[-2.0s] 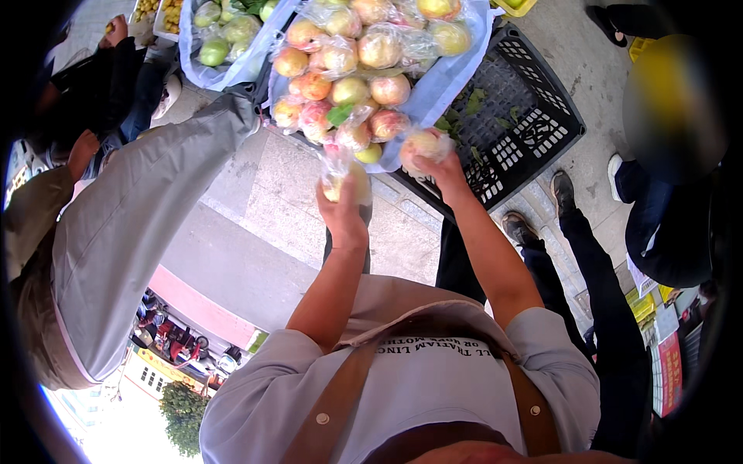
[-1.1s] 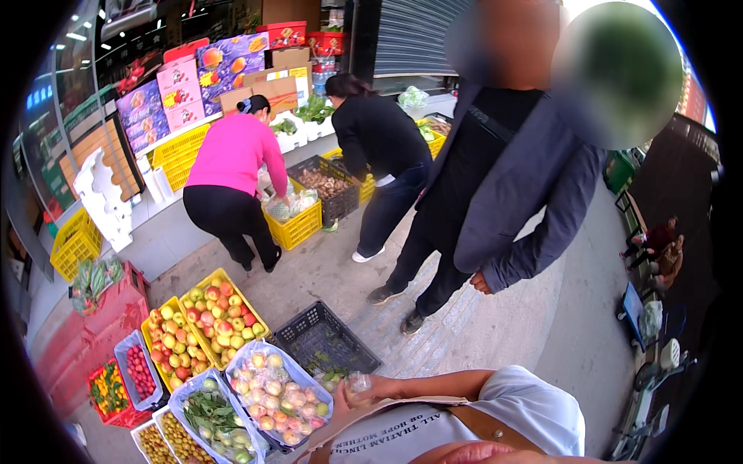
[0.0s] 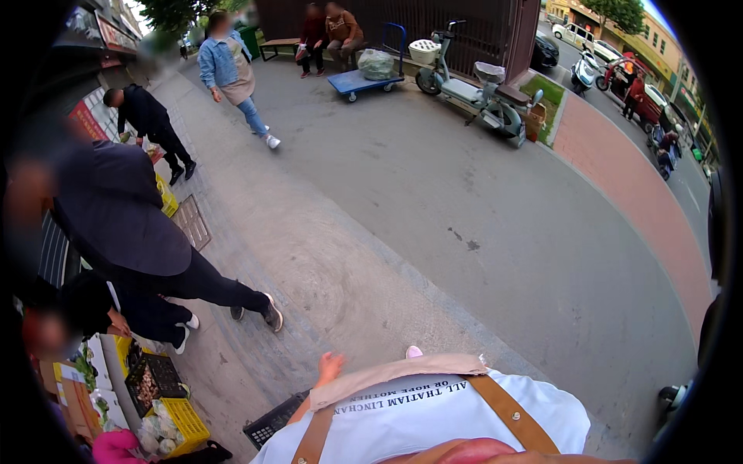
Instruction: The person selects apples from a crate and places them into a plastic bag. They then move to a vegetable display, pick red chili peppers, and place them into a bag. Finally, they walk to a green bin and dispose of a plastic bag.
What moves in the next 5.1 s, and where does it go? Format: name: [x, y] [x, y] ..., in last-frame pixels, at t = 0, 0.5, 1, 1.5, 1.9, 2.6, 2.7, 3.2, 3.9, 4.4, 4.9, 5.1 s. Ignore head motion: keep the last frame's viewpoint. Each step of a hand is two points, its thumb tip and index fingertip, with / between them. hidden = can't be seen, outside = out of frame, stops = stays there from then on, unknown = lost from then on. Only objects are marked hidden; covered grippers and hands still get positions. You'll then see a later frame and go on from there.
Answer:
yellow fruit in plastic wrap: [417, 315] [460, 277] hidden hidden hidden [546, 72] [545, 63] hidden hidden hidden hidden hidden
left hand: [343, 357]/[334, 355] [326, 357]/[313, 360] [352, 121]/[347, 112] [495, 25]/[497, 22] [512, 29]/[521, 29] [413, 164]/[414, 165] [414, 175]/[415, 177] [449, 173]/[444, 179] [463, 259]/[466, 271] [466, 256]/[474, 255] [377, 371]/[384, 373] [322, 409]/[326, 412]
right hand: [466, 359]/[465, 363] [455, 272]/[458, 274] [522, 241]/[520, 247] [574, 170]/[573, 176] [521, 178]/[518, 185] [540, 98]/[544, 103] [533, 120]/[539, 125] [494, 139]/[493, 139] [385, 206]/[376, 207] [328, 255]/[321, 260] [309, 336]/[305, 338] [301, 371]/[298, 373]

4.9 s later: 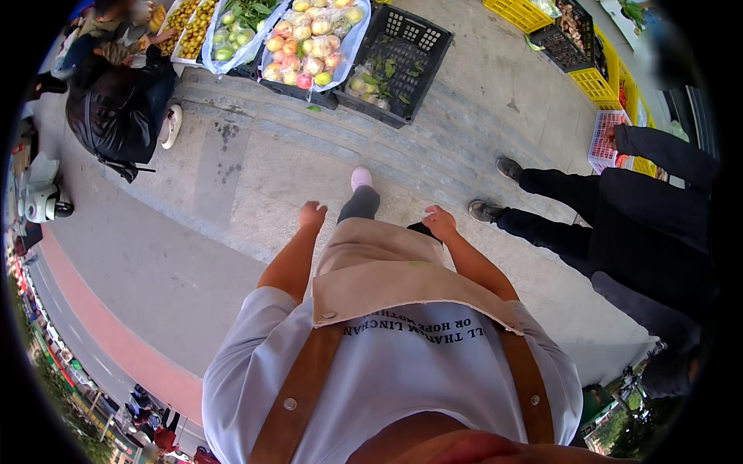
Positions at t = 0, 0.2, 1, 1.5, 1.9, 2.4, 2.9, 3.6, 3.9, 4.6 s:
yellow-red peach in plastic wrap: hidden hidden hidden [370, 79] [347, 61] [258, 68] stops
pink peach in plastic wrap: hidden hidden hidden [382, 70] [386, 47] [312, 37] stops
green-yellow fruit in plastic wrap: hidden hidden hidden hidden hidden hidden [353, 68] [366, 111] [376, 96] [314, 16]
yellowish peach in plastic wrap: hidden hidden hidden hidden hidden hidden [367, 88] [382, 102] [389, 82] hidden
left hand: [325, 209]/[317, 206] [362, 133]/[357, 128] [354, 94]/[352, 98] [361, 73]/[368, 79] [337, 58]/[349, 59] [268, 67]/[250, 70] [359, 82]/[358, 78] [368, 115]/[358, 103] [384, 96]/[370, 94] [316, 14]/[307, 8]
right hand: [423, 220]/[427, 211] [415, 167]/[418, 161] [370, 78]/[371, 74] [386, 62]/[378, 68] [389, 38]/[383, 44] [320, 37]/[316, 25] [385, 91]/[384, 86] [382, 109]/[382, 100] [386, 89]/[391, 79] [364, 60]/[367, 50]

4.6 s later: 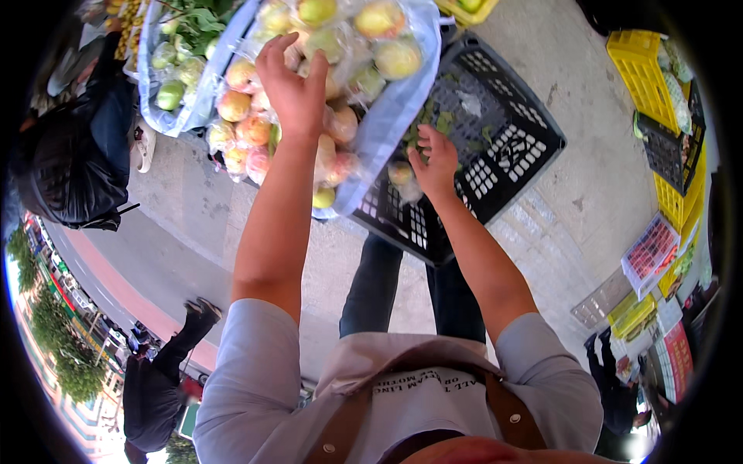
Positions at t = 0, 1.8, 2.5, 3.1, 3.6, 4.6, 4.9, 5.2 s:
pale peach in plastic wrap: [402, 175] [383, 98] [370, 100] [370, 100] [370, 100] hidden hidden hidden
black plastic crate: [462, 145] [462, 145] [462, 145] [456, 147] [457, 146] [397, 429] [264, 433] [242, 443]
left hand: [320, 61]/[297, 44] [306, 176]/[284, 155] [366, 242]/[356, 238] [377, 222]/[376, 223] [378, 220]/[375, 220] [361, 437]/[376, 418] [311, 439]/[315, 424] [294, 446]/[294, 435]
right hand: [412, 154]/[423, 133] [366, 109]/[383, 80] [384, 145]/[402, 116] [489, 204]/[501, 204] [496, 203]/[504, 203] outside outside outside

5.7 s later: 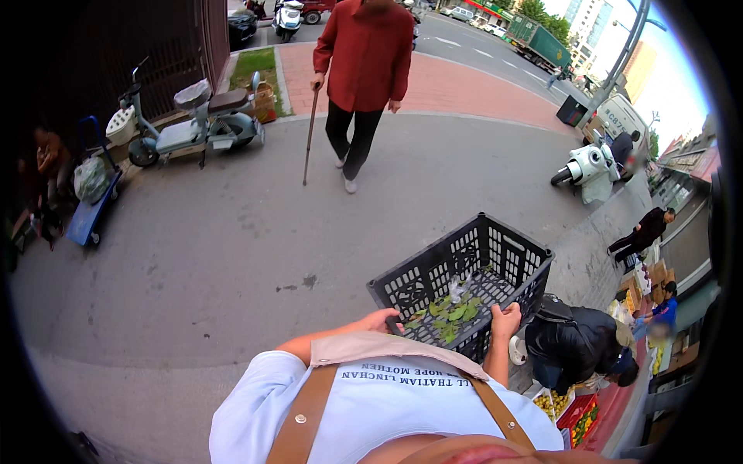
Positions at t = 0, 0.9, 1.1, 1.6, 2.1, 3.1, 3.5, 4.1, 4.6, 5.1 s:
black plastic crate: [462, 292] [485, 158] [478, 133] [420, 88] [378, 67] [292, 93] [292, 93] hidden hidden hidden
left hand: [401, 312]/[403, 322] [441, 170]/[440, 173] [443, 144]/[442, 145] [401, 99]/[401, 102] [349, 70]/[349, 74] [300, 98]/[301, 99] [290, 116]/[291, 118] [288, 170]/[290, 177] [248, 183]/[251, 186] [171, 245]/[174, 250]
right hand: [498, 308]/[506, 315] [502, 164]/[508, 167] [496, 141]/[502, 143] [442, 88]/[447, 88] [390, 62]/[394, 62] [313, 94]/[315, 93] [288, 101]/[288, 101] [242, 131]/[242, 131] [178, 169]/[177, 171] [144, 197]/[145, 197]

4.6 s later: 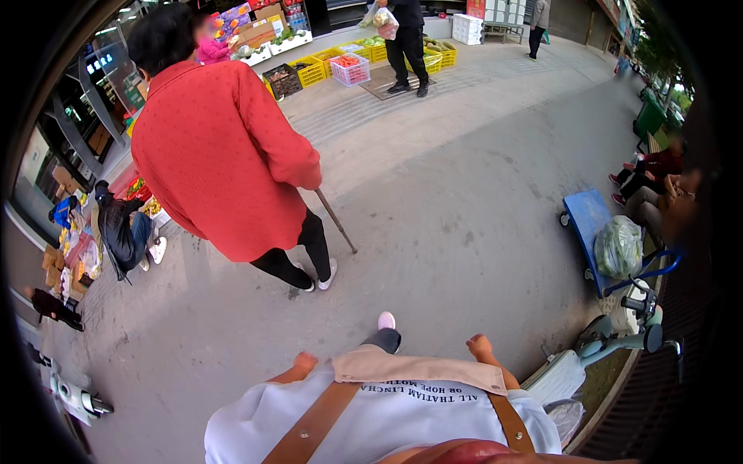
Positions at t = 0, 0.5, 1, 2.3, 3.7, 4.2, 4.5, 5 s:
left hand: [318, 362]/[317, 363] [389, 244]/[386, 244] [404, 190]/[403, 190] [378, 109]/[376, 110] [344, 62]/[344, 63] [331, 68]/[330, 71] stops
right hand: [467, 344]/[472, 343] [493, 274]/[495, 276] [502, 195]/[504, 196] [433, 72]/[434, 72] [377, 51]/[377, 52] [367, 70]/[368, 72] stops

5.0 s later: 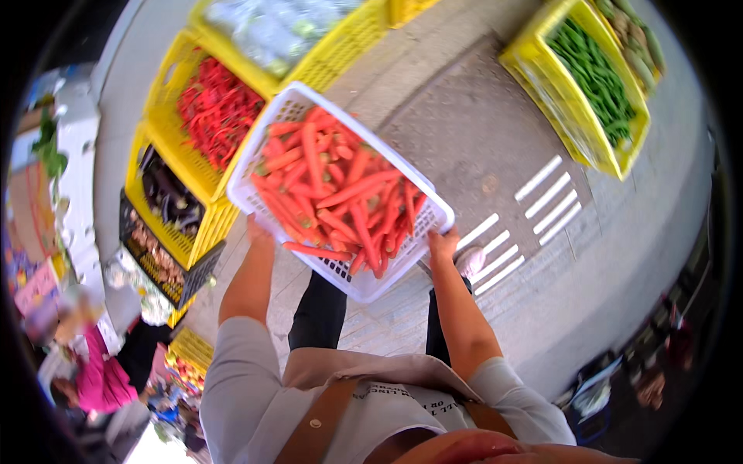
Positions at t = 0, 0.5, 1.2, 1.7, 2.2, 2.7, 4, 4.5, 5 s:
white basket of carrots: [339, 191] [503, 172] [488, 87] stops
handful of red chili peppers: hidden hidden hidden hidden [247, 98] [221, 147] [221, 135] [211, 131] [212, 135]
left hand: [254, 211]/[263, 209] [430, 175]/[427, 179] [342, 274]/[327, 269] [291, 290]/[277, 274] [326, 274]/[314, 266] [217, 152]/[221, 144] [221, 129]/[221, 129] [208, 124]/[214, 125] [210, 132]/[212, 133]
right hand: [432, 232]/[442, 228] [574, 218]/[579, 215] [445, 279]/[447, 273] [281, 123]/[280, 119] [240, 107]/[245, 102] [226, 104]/[225, 105] [205, 71]/[201, 69] [205, 99]/[202, 98] [212, 80]/[211, 76]

